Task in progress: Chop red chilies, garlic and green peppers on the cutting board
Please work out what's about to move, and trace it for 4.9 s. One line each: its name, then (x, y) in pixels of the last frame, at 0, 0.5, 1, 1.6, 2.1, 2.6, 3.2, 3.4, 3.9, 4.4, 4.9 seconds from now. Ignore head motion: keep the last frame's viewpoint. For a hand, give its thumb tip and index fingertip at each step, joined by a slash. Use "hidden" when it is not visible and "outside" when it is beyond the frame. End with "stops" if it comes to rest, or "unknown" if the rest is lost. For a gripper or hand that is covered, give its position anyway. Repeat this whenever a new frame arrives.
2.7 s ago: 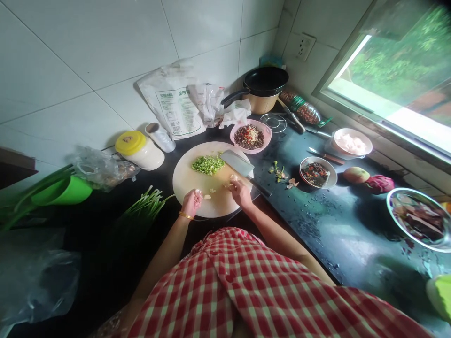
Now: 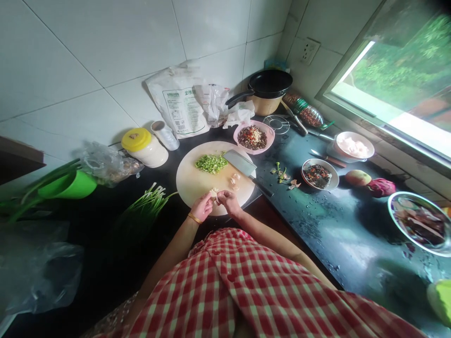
right hand: (217, 193)/(218, 199) (215, 193)/(216, 197) (215, 200)/(214, 200) (229, 179)/(230, 181) (216, 188)/(216, 191) (212, 189)/(212, 192) (211, 191)/(211, 191) (210, 192)/(209, 189) (215, 188)/(215, 186) (232, 180)/(229, 179) (219, 182)/(222, 183)

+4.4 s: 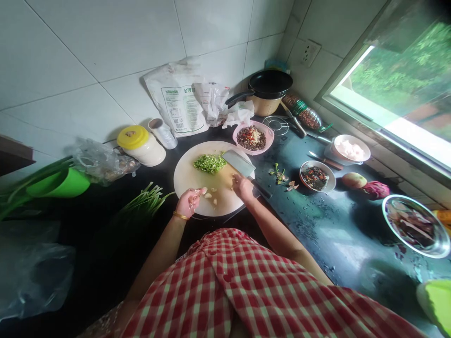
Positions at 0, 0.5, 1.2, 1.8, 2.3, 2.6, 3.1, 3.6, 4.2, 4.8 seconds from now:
papery garlic skins: (232, 188) (232, 188) (232, 188) (232, 188) (232, 188) (232, 188) (232, 188) (268, 184) (291, 181) (286, 185)
left hand: (197, 193)/(194, 195) (206, 189)/(207, 191) (207, 197)/(209, 197) (205, 198)/(208, 193) (204, 195)/(206, 193) (207, 194)/(206, 195) (203, 192)/(202, 192) unknown
right hand: (231, 181)/(228, 180) (218, 182)/(221, 184) (211, 190)/(213, 192) (209, 197)/(209, 195) (212, 198)/(212, 192) (213, 195)/(213, 193) (215, 194)/(218, 196) unknown

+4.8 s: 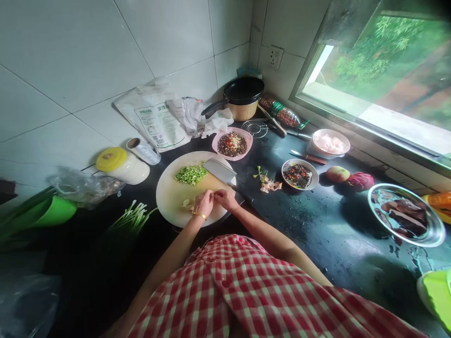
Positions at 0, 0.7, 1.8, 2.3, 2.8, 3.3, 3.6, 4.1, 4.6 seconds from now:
cleaver with black handle: (225, 175) (225, 175) (225, 175) (225, 175) (225, 175) (224, 174) (225, 174) (183, 211) (191, 210)
left hand: (212, 197)/(213, 194) (193, 202)/(194, 197) (190, 206)/(190, 200) (187, 205)/(188, 205) (180, 208)/(180, 208) (194, 215)/(186, 203) (189, 207)/(186, 198) (159, 195)/(160, 191) (158, 194)/(163, 191)
right hand: (214, 197)/(212, 198) (196, 203)/(199, 202) (192, 203)/(196, 201) (192, 206)/(197, 201) (254, 178)/(252, 176) (235, 193)/(231, 182) (233, 193)/(232, 184) (202, 220)/(203, 217) (214, 216)/(216, 213)

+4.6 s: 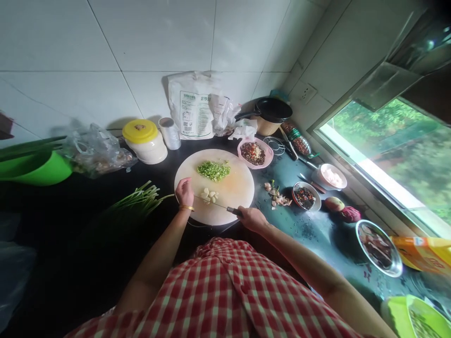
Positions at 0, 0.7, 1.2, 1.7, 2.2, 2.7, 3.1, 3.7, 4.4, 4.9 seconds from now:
cleaver with black handle: (213, 204) (212, 193) (212, 193) (206, 199) (208, 201) (207, 198) (208, 195) (205, 189) (208, 187) (208, 193)
left hand: (187, 180)/(190, 178) (188, 174)/(191, 172) (187, 173)/(190, 171) (182, 178)/(184, 176) (181, 182)/(183, 181) (179, 183)/(182, 182) (181, 179)/(184, 177) (179, 177)/(182, 175) (181, 172)/(184, 170) (184, 172)/(187, 171)
right hand: (238, 215)/(239, 212) (240, 205)/(237, 203) (240, 203)/(237, 201) (237, 209)/(233, 207) (236, 208)/(234, 208) (238, 206)/(234, 206) (238, 203)/(234, 202) (235, 198)/(232, 197) (237, 193)/(233, 192) (236, 202)/(233, 200)

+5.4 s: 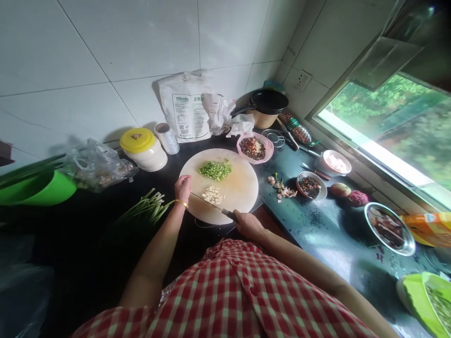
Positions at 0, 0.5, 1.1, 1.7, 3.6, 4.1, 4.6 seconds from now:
cleaver with black handle: (211, 204) (210, 199) (214, 198) (213, 199) (236, 199) (230, 196) (223, 192)
right hand: (234, 222)/(234, 218) (234, 221)/(233, 216) (241, 209)/(238, 205) (240, 208)/(237, 205) (248, 204)/(241, 203) unknown

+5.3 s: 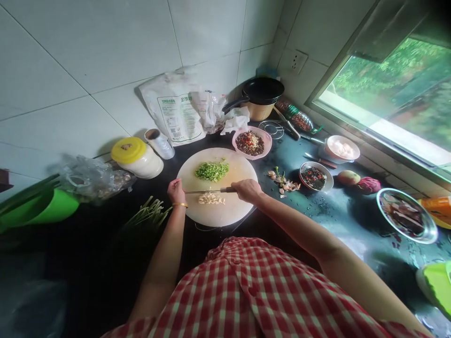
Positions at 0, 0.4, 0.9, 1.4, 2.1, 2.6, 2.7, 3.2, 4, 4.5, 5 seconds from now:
left hand: (181, 182)/(182, 181) (182, 187)/(183, 186) (175, 188)/(175, 187) (180, 183)/(181, 182) (182, 178)/(183, 177) (184, 177)/(184, 175) (185, 178)/(186, 177) (180, 182)/(181, 180) (181, 183)/(182, 181) (182, 178)/(182, 176) (183, 178)/(183, 176)
right hand: (239, 192)/(235, 192) (246, 196)/(241, 195) (236, 192)/(233, 189) (238, 197)/(235, 196) (239, 190)/(235, 190) (238, 199)/(235, 197) (240, 202)/(236, 200) (236, 209)/(233, 206) (238, 205)/(234, 203) (238, 198)/(234, 196) (237, 200)/(234, 200)

